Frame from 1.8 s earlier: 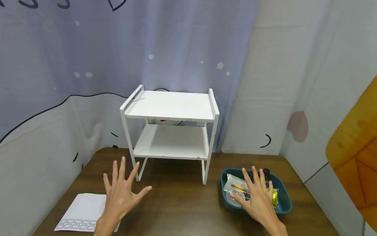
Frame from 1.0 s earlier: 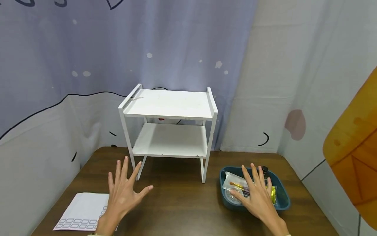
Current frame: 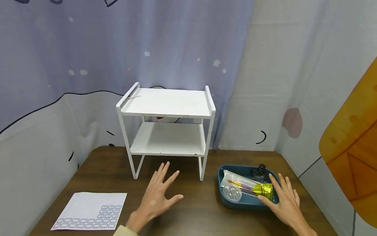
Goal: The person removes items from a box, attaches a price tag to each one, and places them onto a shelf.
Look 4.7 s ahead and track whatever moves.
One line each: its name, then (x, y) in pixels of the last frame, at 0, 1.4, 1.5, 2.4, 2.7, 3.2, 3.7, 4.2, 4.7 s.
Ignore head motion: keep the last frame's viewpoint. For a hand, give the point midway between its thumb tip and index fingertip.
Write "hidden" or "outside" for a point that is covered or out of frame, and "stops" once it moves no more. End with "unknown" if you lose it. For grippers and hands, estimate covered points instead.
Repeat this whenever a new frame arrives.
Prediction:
left hand: (179, 182) (246, 172) (248, 172) (256, 168) (256, 168) (259, 171) stops

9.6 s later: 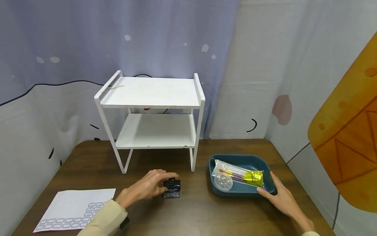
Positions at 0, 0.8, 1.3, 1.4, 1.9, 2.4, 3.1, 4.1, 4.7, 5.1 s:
white sheet of blue-bordered labels: (77, 210) (77, 210) (77, 210) (77, 210) (77, 210) (77, 210) (82, 210) (94, 207) (107, 207) (119, 199)
left hand: (171, 181) (170, 180) (146, 178) (137, 177) (103, 179) (90, 188) (80, 198) (92, 185) (108, 178) (106, 170)
right hand: (262, 178) (256, 167) (206, 169) (189, 177) (119, 212) (95, 230) (100, 233) (107, 203) (116, 203) (127, 194)

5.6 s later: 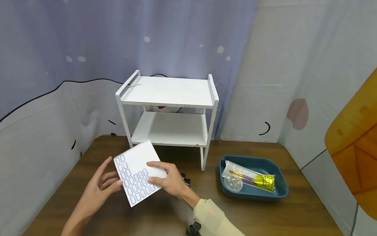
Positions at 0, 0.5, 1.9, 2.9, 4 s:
left hand: (116, 167) (134, 174) (143, 174) stops
right hand: (146, 171) (149, 171) (145, 178) (147, 180) (148, 182)

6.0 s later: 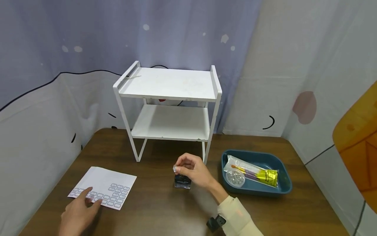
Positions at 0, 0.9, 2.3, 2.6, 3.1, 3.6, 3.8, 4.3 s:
small blue-bordered price sticker: (175, 169) (199, 158) (196, 166) (193, 170) (187, 178) (186, 180) stops
left hand: (97, 192) (176, 175) (177, 172) (177, 168) (181, 170) (183, 174) stops
right hand: (174, 166) (196, 157) (193, 163) (192, 169) (187, 174) (187, 176) stops

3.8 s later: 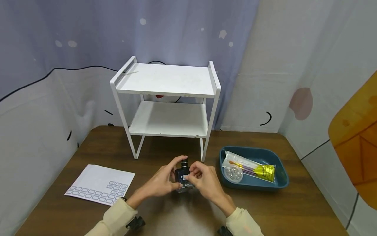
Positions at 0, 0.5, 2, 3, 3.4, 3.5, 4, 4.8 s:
right hand: (186, 174) (186, 174) (187, 174) (187, 173) (188, 170) (190, 165) (208, 138) (207, 127)

